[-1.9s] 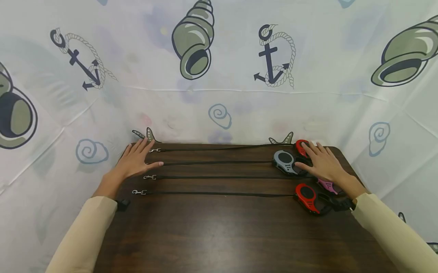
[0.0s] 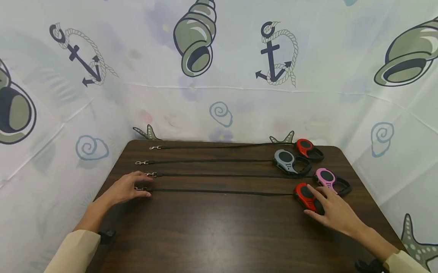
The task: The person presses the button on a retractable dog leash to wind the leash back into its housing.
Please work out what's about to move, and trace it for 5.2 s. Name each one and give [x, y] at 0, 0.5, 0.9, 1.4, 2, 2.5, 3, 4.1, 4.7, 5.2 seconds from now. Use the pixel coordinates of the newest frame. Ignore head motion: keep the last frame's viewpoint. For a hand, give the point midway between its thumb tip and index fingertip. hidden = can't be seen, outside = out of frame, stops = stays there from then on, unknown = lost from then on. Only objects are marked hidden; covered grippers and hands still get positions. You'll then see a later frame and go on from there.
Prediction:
red retractable dog leash: [308, 198] [308, 198] [308, 197] [309, 196] [310, 191] [309, 183] [308, 182] [310, 176] stops
left hand: [147, 188] [146, 190] [144, 190] [144, 189] [144, 181] [144, 178] [142, 181] [138, 173] stops
right hand: [299, 199] [301, 201] [302, 201] [304, 200] [306, 192] [310, 183] [308, 174] [312, 165] [315, 165] unknown

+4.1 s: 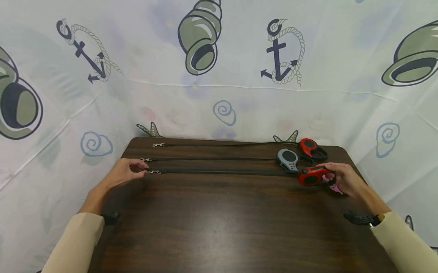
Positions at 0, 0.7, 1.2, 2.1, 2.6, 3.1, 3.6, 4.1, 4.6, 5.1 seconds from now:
red retractable dog leash: [314, 177] [317, 176] [316, 176] [307, 174] [301, 175] [294, 176] [288, 175] [283, 176] [274, 174] [269, 173]
left hand: [142, 171] [143, 169] [144, 169] [152, 170] [157, 169] [162, 167] [167, 166] [172, 167] [179, 167] [184, 167]

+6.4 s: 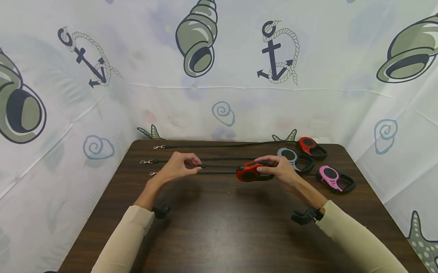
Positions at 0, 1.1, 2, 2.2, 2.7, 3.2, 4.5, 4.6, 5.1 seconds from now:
red retractable dog leash: [253, 171] [241, 174] [236, 174] [236, 174] [237, 177] [233, 183] [214, 191] stops
left hand: [195, 168] [205, 171] [211, 172] [212, 173] [215, 176] [216, 180] [200, 184] stops
right hand: [251, 165] [239, 166] [234, 167] [234, 168] [234, 169] [228, 173] [214, 179] stops

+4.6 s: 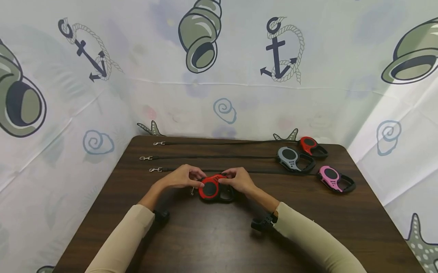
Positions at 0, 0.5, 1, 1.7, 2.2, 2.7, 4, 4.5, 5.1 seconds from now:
left hand: [199, 182] [199, 184] [198, 185] [194, 178] [186, 175] [174, 173] [161, 170] stops
right hand: [214, 177] [214, 179] [214, 180] [221, 179] [236, 180] [257, 179] [309, 181] [324, 184] [327, 187]

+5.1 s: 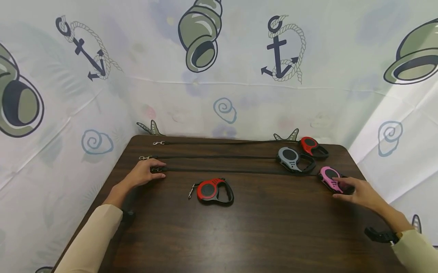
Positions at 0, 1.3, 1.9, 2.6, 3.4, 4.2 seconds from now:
left hand: [160, 170] [158, 171] [159, 172] [156, 173] [152, 172] [146, 169]
right hand: [328, 188] [327, 185] [327, 185] [327, 184] [328, 179] [332, 170]

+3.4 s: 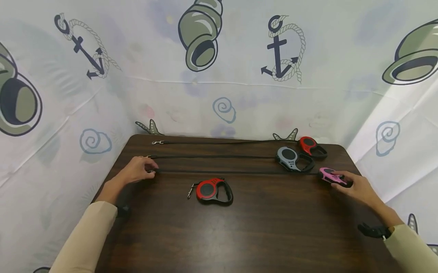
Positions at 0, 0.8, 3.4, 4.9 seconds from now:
pink retractable dog leash: [334, 177] [334, 176] [335, 172] [315, 169]
left hand: [151, 171] [145, 169] [142, 163] [150, 163]
right hand: [326, 178] [331, 169] [334, 164] [312, 163]

